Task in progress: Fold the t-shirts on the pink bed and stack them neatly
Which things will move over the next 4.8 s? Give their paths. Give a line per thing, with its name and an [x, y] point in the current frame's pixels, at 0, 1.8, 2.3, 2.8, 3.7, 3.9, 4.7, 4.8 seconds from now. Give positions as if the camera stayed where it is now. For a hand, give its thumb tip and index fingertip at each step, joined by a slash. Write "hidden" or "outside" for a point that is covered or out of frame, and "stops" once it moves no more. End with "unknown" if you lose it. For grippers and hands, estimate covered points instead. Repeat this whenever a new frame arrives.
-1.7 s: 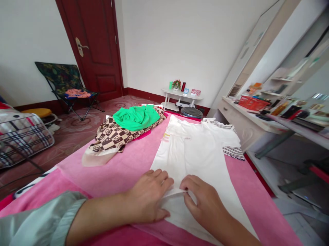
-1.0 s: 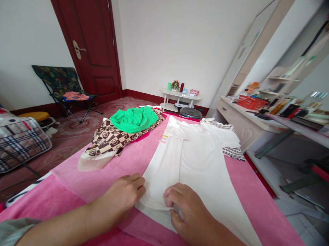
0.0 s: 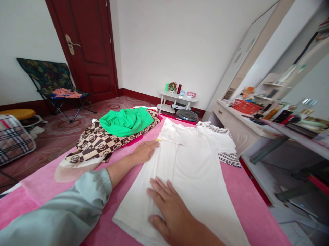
white t-shirt with yellow and pink lettering: [188, 172] [186, 169] [185, 167] [183, 166] [184, 183] [183, 183] [167, 176] [167, 174]
left hand: [154, 151]/[160, 146] [176, 156]/[176, 147] [176, 155]/[177, 147] [176, 155]/[176, 144] [181, 148]/[180, 142] [181, 144]/[180, 145] unknown
right hand: [153, 218]/[149, 190] [208, 165]/[206, 165] [225, 148]/[228, 149] [204, 128]/[206, 128] [242, 243]/outside [233, 235]/[240, 244] [178, 215]/[178, 215] [169, 223]/[166, 214]

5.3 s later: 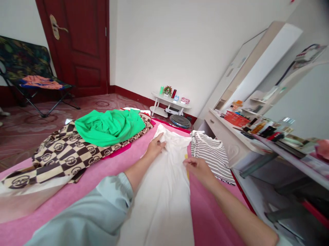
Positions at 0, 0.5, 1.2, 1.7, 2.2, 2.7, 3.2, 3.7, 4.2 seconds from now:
white t-shirt with yellow and pink lettering: [164, 181] [165, 175] stops
left hand: [166, 142]/[163, 134] [165, 141]/[165, 150] [163, 139]/[163, 135] [162, 139]/[160, 136] [163, 140]/[163, 135] [162, 142]/[165, 138] [168, 150]/[171, 152] [168, 148]/[168, 150] [164, 146]/[163, 141]
right hand: [185, 165]/[184, 167] [170, 139]/[170, 135] [181, 135]/[179, 134] [181, 140]/[181, 137] [169, 134]/[166, 130] [165, 134]/[161, 131] [182, 141]/[180, 141] [174, 136]/[173, 135] [174, 152]/[171, 144]

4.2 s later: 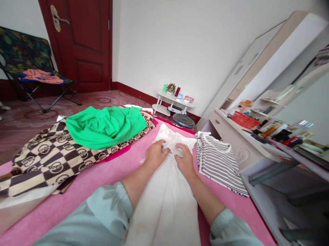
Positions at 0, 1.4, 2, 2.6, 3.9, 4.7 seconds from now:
white t-shirt with yellow and pink lettering: [170, 181] [168, 183] [167, 183] [168, 183] [168, 185] [164, 215]
left hand: [167, 149]/[166, 143] [163, 148]/[168, 138] [161, 154]/[165, 149] [171, 153]/[167, 155] [166, 154]/[171, 151] [153, 194]/[167, 201]
right hand: [178, 156]/[176, 147] [180, 150]/[178, 148] [183, 157]/[179, 152] [183, 151]/[179, 157] [181, 163]/[181, 153] [190, 195]/[185, 189]

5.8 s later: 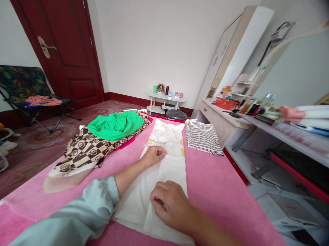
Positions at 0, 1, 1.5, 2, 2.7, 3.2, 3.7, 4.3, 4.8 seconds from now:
white t-shirt with yellow and pink lettering: [162, 172] [164, 173] [167, 161] [165, 160] [166, 157] [164, 153] [166, 154] stops
left hand: [164, 156]/[166, 155] [134, 193]/[138, 198] [152, 139]/[149, 136] [154, 140]/[155, 137] [152, 139]/[154, 134] [170, 167]/[169, 153] [168, 154]/[168, 144] [164, 137]/[160, 131] [160, 147]/[153, 139]
right hand: [157, 202]/[154, 205] [190, 206]/[183, 211] [188, 142]/[188, 143] [181, 146]/[180, 143] [179, 146]/[183, 140] [166, 163]/[171, 150] [166, 152]/[169, 144] [172, 140]/[180, 135] [174, 147]/[181, 142]

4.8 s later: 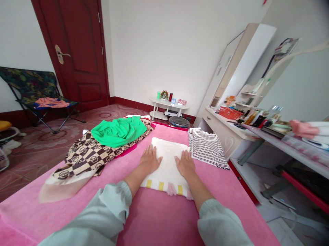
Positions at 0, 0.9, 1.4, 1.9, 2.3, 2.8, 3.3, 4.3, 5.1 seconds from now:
white t-shirt with yellow and pink lettering: [168, 166] [168, 162] [162, 165] [153, 164] [161, 180] [160, 183] [159, 181] [161, 182] [162, 182]
left hand: [162, 157]/[155, 147] [146, 177]/[147, 172] [145, 160]/[146, 158] [186, 184]/[193, 183] [191, 207]/[194, 203] [142, 150]/[143, 150] unknown
right hand: [177, 157]/[184, 151] [145, 154]/[145, 153] [158, 140]/[157, 141] unknown

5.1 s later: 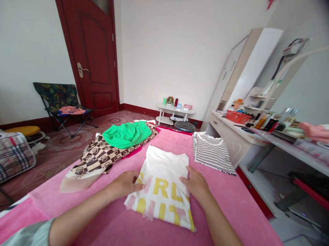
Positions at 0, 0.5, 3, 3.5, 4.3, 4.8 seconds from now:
white t-shirt with yellow and pink lettering: [163, 183] [177, 182] [212, 149] stops
left hand: [143, 185]/[140, 183] [179, 191]/[186, 192] [164, 160]/[167, 159] stops
right hand: [182, 177]/[187, 167] [177, 170]/[176, 172] [197, 154]/[197, 148] [225, 162]/[230, 161] [222, 165]/[214, 154] [221, 164]/[216, 158]

